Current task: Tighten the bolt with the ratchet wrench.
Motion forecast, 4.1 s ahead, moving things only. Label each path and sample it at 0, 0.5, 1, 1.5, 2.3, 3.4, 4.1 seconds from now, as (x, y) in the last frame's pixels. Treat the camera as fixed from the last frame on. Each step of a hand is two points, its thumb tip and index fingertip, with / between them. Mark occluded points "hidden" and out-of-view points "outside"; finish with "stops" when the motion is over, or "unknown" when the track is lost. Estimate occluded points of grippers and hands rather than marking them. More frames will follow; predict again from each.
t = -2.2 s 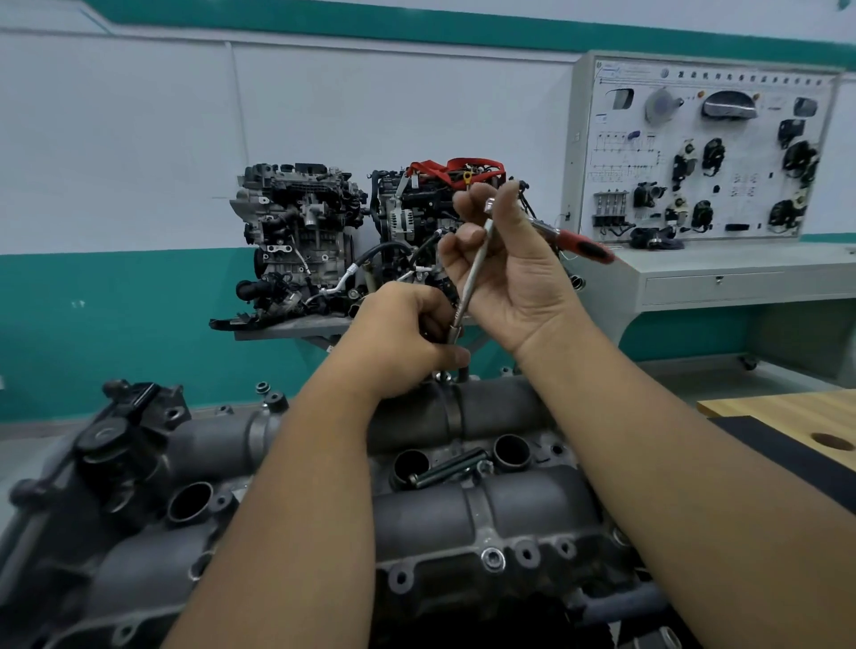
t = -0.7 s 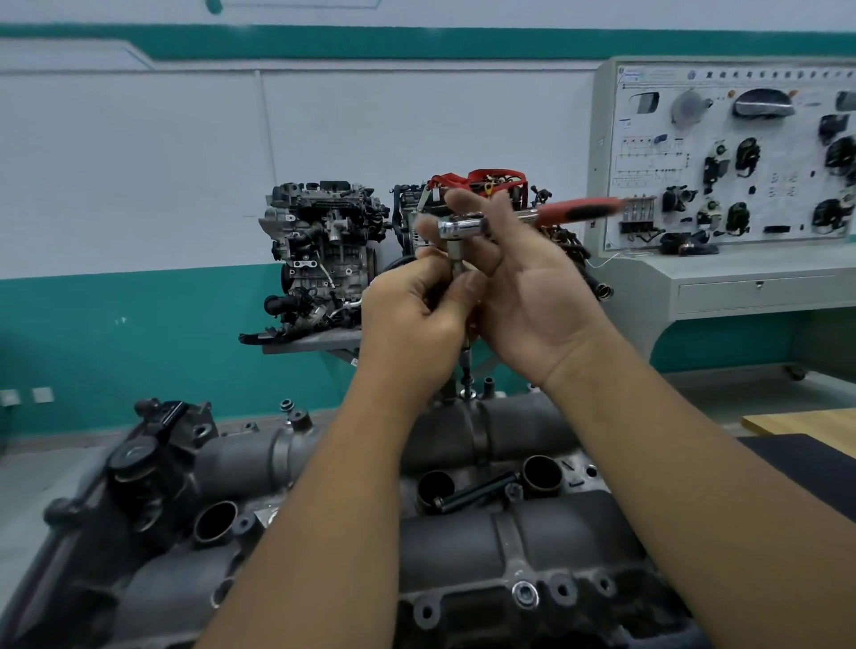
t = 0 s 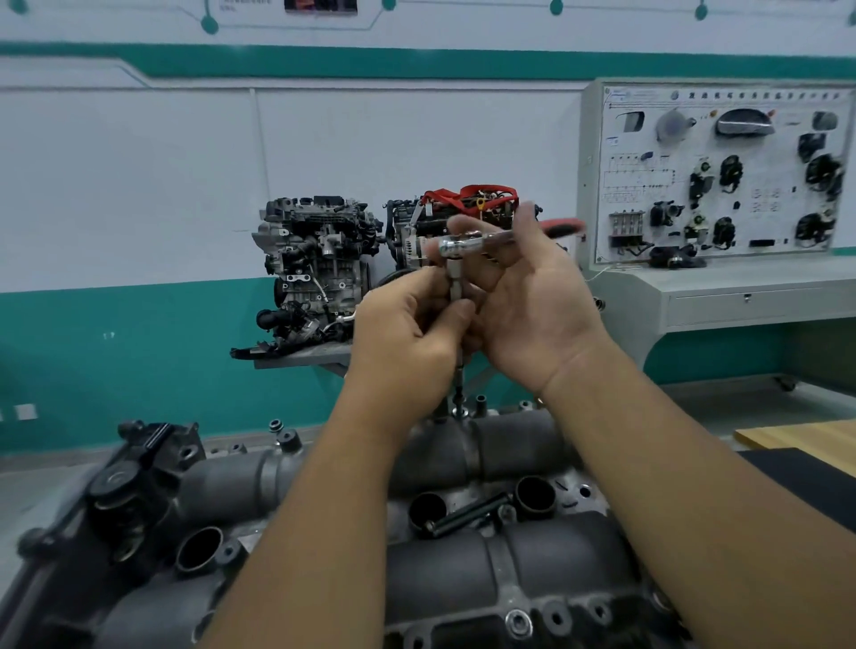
red-handled ratchet wrench with extension: (503, 238) (523, 246) (530, 239) (519, 258) (530, 239) (528, 237) (522, 255)
left hand: (462, 308)/(478, 299) (470, 283)/(476, 272) (470, 295)/(473, 288) (466, 283)/(475, 290) (470, 288)/(476, 296) (477, 296)/(480, 300) (472, 300)/(480, 300)
right hand: (499, 204)/(445, 231) (464, 260)/(444, 229) (492, 220)/(449, 226) (460, 259)/(435, 240) (492, 216)/(441, 235) (481, 237)/(452, 212) (486, 226)/(442, 225)

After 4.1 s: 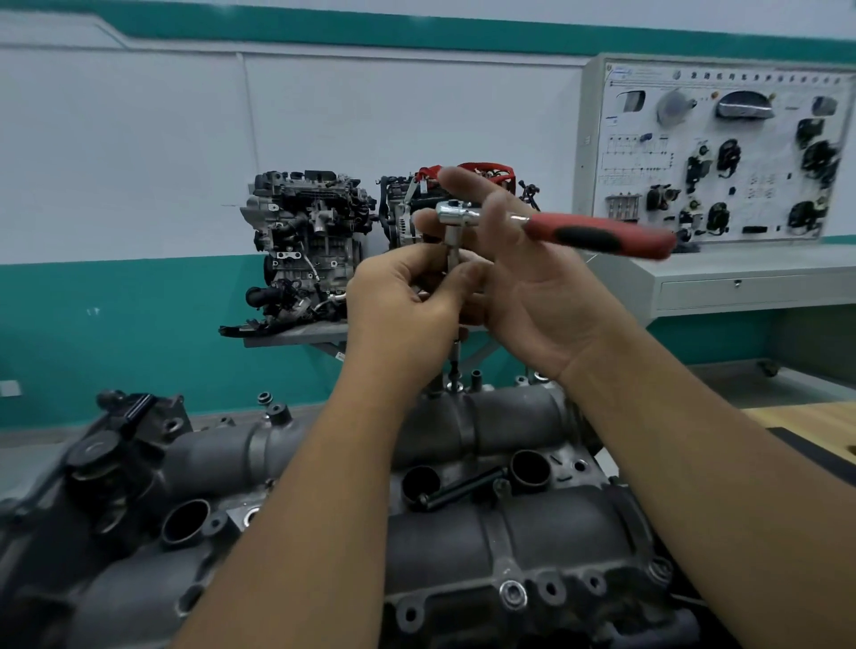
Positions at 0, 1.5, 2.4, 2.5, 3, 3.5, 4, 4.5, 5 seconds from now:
red-handled ratchet wrench with extension: (524, 222) (515, 217) (529, 205) (522, 218) (524, 209) (522, 213) (562, 220) (501, 212) (526, 216)
left hand: (470, 270)/(479, 270) (465, 265)/(465, 280) (468, 265)/(478, 277) (467, 256)/(470, 278) (464, 266)/(480, 279) (481, 218)/(488, 245) (512, 278)/(508, 285) (507, 269)/(493, 269) (494, 271)/(479, 280)
right hand: (488, 187)/(440, 187) (456, 213)/(432, 185) (489, 183)/(444, 199) (458, 216)/(436, 191) (483, 191)/(434, 208) (473, 204)/(443, 210) (499, 187)/(457, 191) (501, 175)/(443, 187) (484, 174)/(430, 193)

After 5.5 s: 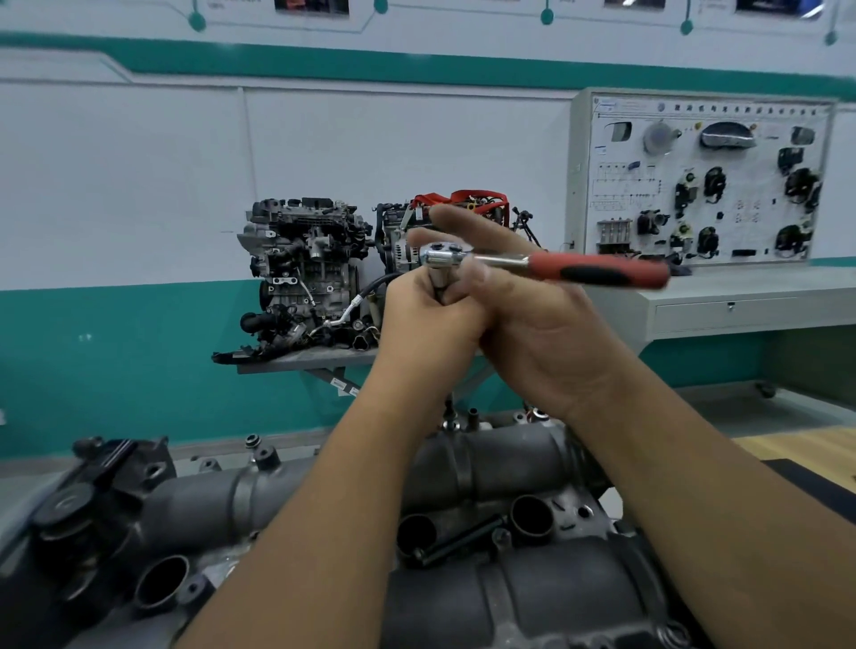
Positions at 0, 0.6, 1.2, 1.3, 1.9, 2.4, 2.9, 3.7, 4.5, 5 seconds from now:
red-handled ratchet wrench with extension: (516, 264) (512, 253) (524, 248) (501, 268) (499, 274) (523, 253) (517, 247) (488, 270) (512, 248) (499, 264)
left hand: (488, 302)/(487, 306) (488, 306)/(471, 321) (492, 314)/(475, 319) (491, 300)/(472, 316) (485, 302)/(478, 308) (492, 316)/(485, 323) (488, 297)/(491, 289) (478, 285)/(473, 296) (479, 287)/(477, 290) (481, 282)/(488, 297)
right hand: (452, 258)/(432, 227) (468, 248)/(434, 232) (486, 240)/(448, 231) (468, 267)/(431, 240) (457, 275)/(430, 241) (485, 243)/(451, 245) (477, 245)/(448, 239) (444, 275)/(422, 253) (463, 250)/(442, 236) (430, 245)/(410, 244)

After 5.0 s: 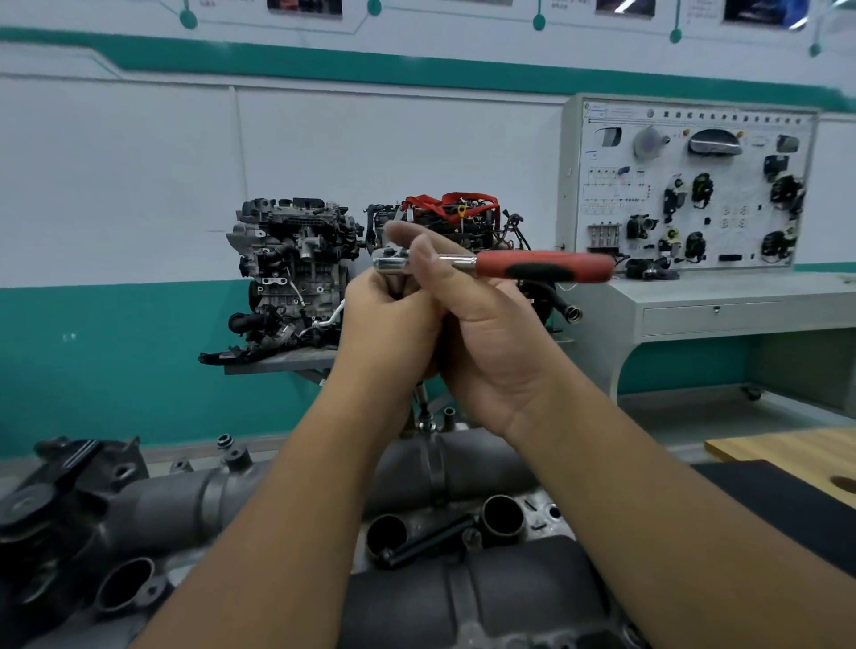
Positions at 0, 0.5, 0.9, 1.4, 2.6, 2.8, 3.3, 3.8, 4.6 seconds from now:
red-handled ratchet wrench with extension: (471, 264) (495, 244) (477, 260) (499, 260) (490, 243) (490, 249) (494, 257) (490, 249) (491, 257)
left hand: (455, 282)/(460, 297) (469, 307)/(462, 308) (459, 284)/(446, 304) (444, 273)/(446, 298) (435, 291)/(453, 284) (434, 287)/(448, 283) (437, 292)/(450, 292) (434, 295)/(451, 293) (436, 293)/(446, 313)
right hand: (400, 244)/(382, 243) (453, 230)/(417, 232) (419, 258)/(394, 243) (438, 250)/(425, 241) (450, 233)/(410, 231) (442, 236)/(401, 234) (437, 254)/(410, 228) (456, 236)/(411, 234) (442, 238)/(407, 241)

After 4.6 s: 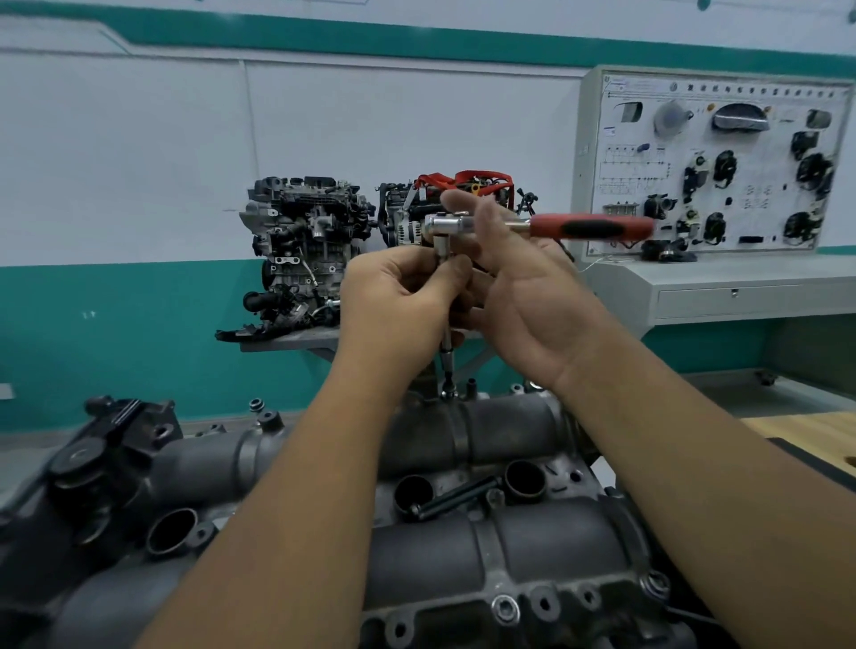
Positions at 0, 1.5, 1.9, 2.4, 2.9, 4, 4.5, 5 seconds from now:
left hand: (462, 263)/(472, 283) (461, 264)/(477, 274) (461, 270)/(479, 266) (460, 267)/(478, 257) (461, 246)/(483, 263) (462, 264)/(468, 261) stops
right hand: (472, 205)/(435, 210) (460, 223)/(442, 217) (485, 201)/(450, 212) (473, 210)/(444, 219) (466, 217)/(427, 214) (473, 207)/(449, 213) (470, 211)/(443, 210) (474, 216)/(447, 252)

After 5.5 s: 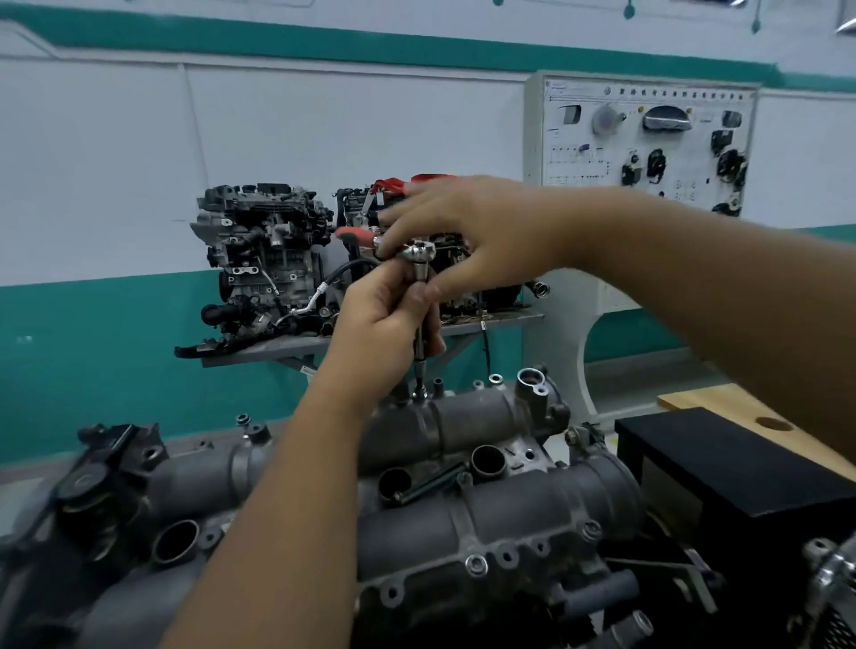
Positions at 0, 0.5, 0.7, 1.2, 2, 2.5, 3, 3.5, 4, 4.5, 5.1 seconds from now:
red-handled ratchet wrench with extension: (381, 242) (451, 245) (484, 272) (424, 253) (446, 280) (418, 259) (450, 274) (417, 258) (425, 257) (449, 274) (486, 266)
left hand: (418, 286)/(430, 301) (427, 291)/(439, 312) (423, 291)/(432, 304) (414, 290)/(423, 301) (422, 286)/(422, 297) (424, 289)/(432, 296) (419, 282)/(424, 296) (420, 289)/(425, 295) (418, 294)/(425, 301) (418, 294)/(420, 308) (422, 291)/(421, 317)
right hand: (420, 293)/(382, 257) (447, 265)/(450, 261) (453, 300)/(456, 285) (451, 280)/(456, 271) (425, 313)/(443, 300) (439, 278)/(456, 260) (421, 304)/(444, 294) (424, 295)/(448, 282) (444, 284)/(447, 270) (425, 313)/(440, 301) (416, 297)/(440, 286)

